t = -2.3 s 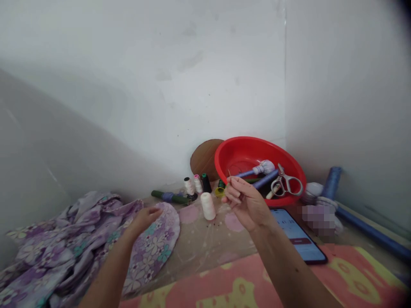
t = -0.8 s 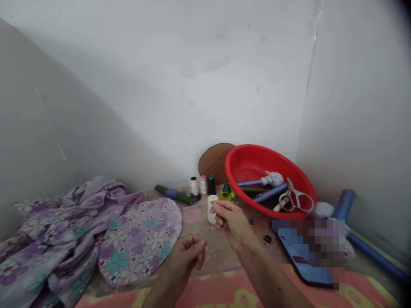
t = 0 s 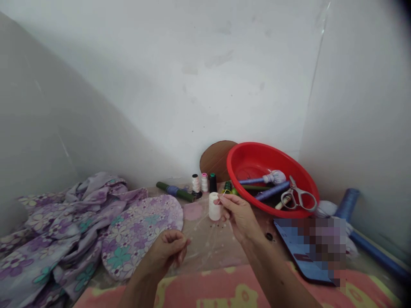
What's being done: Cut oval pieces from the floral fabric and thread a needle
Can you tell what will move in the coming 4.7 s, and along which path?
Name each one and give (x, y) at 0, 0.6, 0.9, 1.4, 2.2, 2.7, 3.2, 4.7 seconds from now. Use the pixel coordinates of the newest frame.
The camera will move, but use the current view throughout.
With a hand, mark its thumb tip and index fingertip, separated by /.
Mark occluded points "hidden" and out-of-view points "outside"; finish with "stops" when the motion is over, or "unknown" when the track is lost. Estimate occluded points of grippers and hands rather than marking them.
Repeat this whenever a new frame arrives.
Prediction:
sewing needle with white thread: (223, 193) (240, 184) (250, 181) (274, 176) (283, 175) (290, 173) (267, 182) (237, 189)
left hand: (187, 238)/(184, 252) (185, 230)/(188, 238) (188, 232)/(190, 242) (204, 254)/(206, 265) (145, 211)/(143, 217) (171, 232)/(171, 224) (216, 224)/(220, 228) (220, 215)/(223, 205)
right hand: (223, 197)/(219, 198) (238, 190)/(238, 191) (248, 189)/(248, 187) (270, 184)/(269, 183) (275, 181)/(273, 180) (283, 183)/(283, 181) (266, 190)/(264, 190) (242, 193)/(240, 194)

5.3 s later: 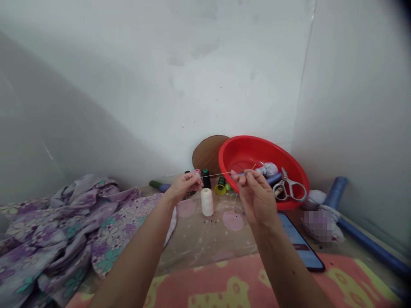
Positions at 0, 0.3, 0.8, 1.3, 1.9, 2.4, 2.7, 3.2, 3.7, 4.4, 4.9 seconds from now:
sewing needle with white thread: (252, 169) (278, 166) (307, 167) (216, 186) (223, 183) (232, 180) (249, 176) (257, 175) (226, 196) (184, 224) (184, 226)
left hand: (199, 176)/(199, 184) (201, 172)/(202, 180) (208, 181)/(201, 189) (211, 179)/(204, 187) (212, 186)/(203, 193) (206, 189)/(200, 196) (197, 190)/(193, 198) (191, 207)/(185, 215) (183, 213)/(176, 220) (184, 221)/(177, 229) (180, 225)/(176, 234)
right hand: (249, 175)/(250, 175) (282, 169)/(280, 167) (309, 169)/(307, 166) (217, 190)/(217, 184) (225, 184)/(223, 189) (234, 179)/(234, 184) (249, 175)/(249, 179) (258, 174)/(258, 178) unknown

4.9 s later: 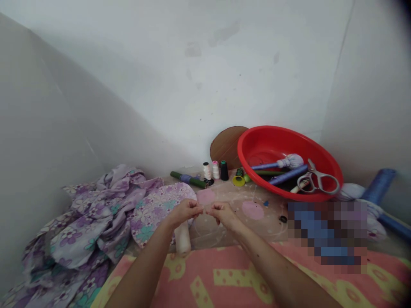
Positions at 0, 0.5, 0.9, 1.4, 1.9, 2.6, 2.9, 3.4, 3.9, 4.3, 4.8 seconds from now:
large white thread spool: (182, 238) (186, 242) (185, 228) (215, 190) stops
sewing needle with white thread: (206, 210) (210, 209) (212, 207) (231, 189) (230, 191) (229, 219) (228, 221) (227, 226) (225, 228) (224, 232) (223, 233)
left hand: (203, 208)/(200, 216) (195, 220)/(190, 213) (189, 223)/(182, 208) (215, 196)/(216, 183) (222, 198)/(227, 203) (218, 212)/(219, 213) (219, 218)/(223, 224) (227, 217)/(231, 221) (222, 216)/(226, 223) (221, 217)/(225, 225) (222, 221)/(223, 222)
right hand: (208, 211)/(211, 215) (211, 210)/(214, 215) (212, 208)/(216, 212) (232, 189)/(233, 194) (231, 191)/(231, 195) (231, 219)/(231, 226) (231, 221)/(233, 230) (227, 226)/(225, 236) (227, 231)/(224, 240) (227, 234)/(226, 244) (226, 236)/(225, 247)

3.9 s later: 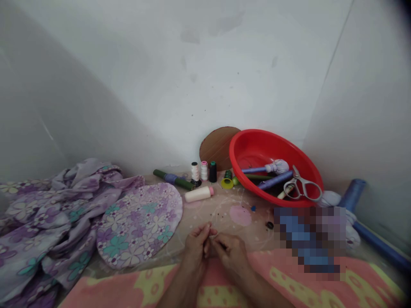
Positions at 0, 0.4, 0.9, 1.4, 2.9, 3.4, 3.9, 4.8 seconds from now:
sewing needle with white thread: (213, 239) (211, 243) (211, 245) (211, 249) outside hidden hidden hidden
left hand: (210, 225)/(214, 232) (209, 226)/(213, 235) (209, 231)/(210, 232) (209, 232)/(208, 226) (194, 223)/(194, 219) (202, 230)/(202, 225) (203, 234)/(204, 229) (207, 232)/(204, 239)
right hand: (214, 242)/(210, 253) (214, 245)/(212, 257) (214, 248)/(212, 261) (217, 253)/(213, 262) (401, 216)/(385, 206) unknown

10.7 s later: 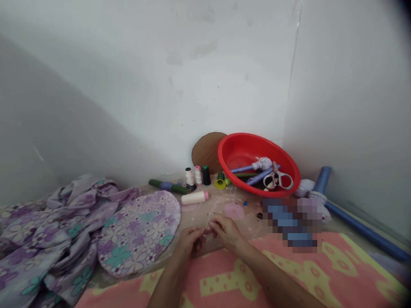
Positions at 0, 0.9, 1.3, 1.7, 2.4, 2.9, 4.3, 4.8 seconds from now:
left hand: (205, 228)/(209, 235) (209, 231)/(205, 239) (210, 232)/(206, 240) (208, 231)/(208, 239) (211, 229)/(211, 233) (215, 233)/(216, 240) (214, 229)/(213, 235) (213, 228)/(213, 235)
right hand: (212, 223)/(212, 231) (212, 233)/(210, 236) (216, 238)/(212, 242) (214, 235)/(219, 243) (218, 224)/(217, 230) (214, 225)/(213, 232) (214, 237)/(216, 242) (214, 235)/(218, 238)

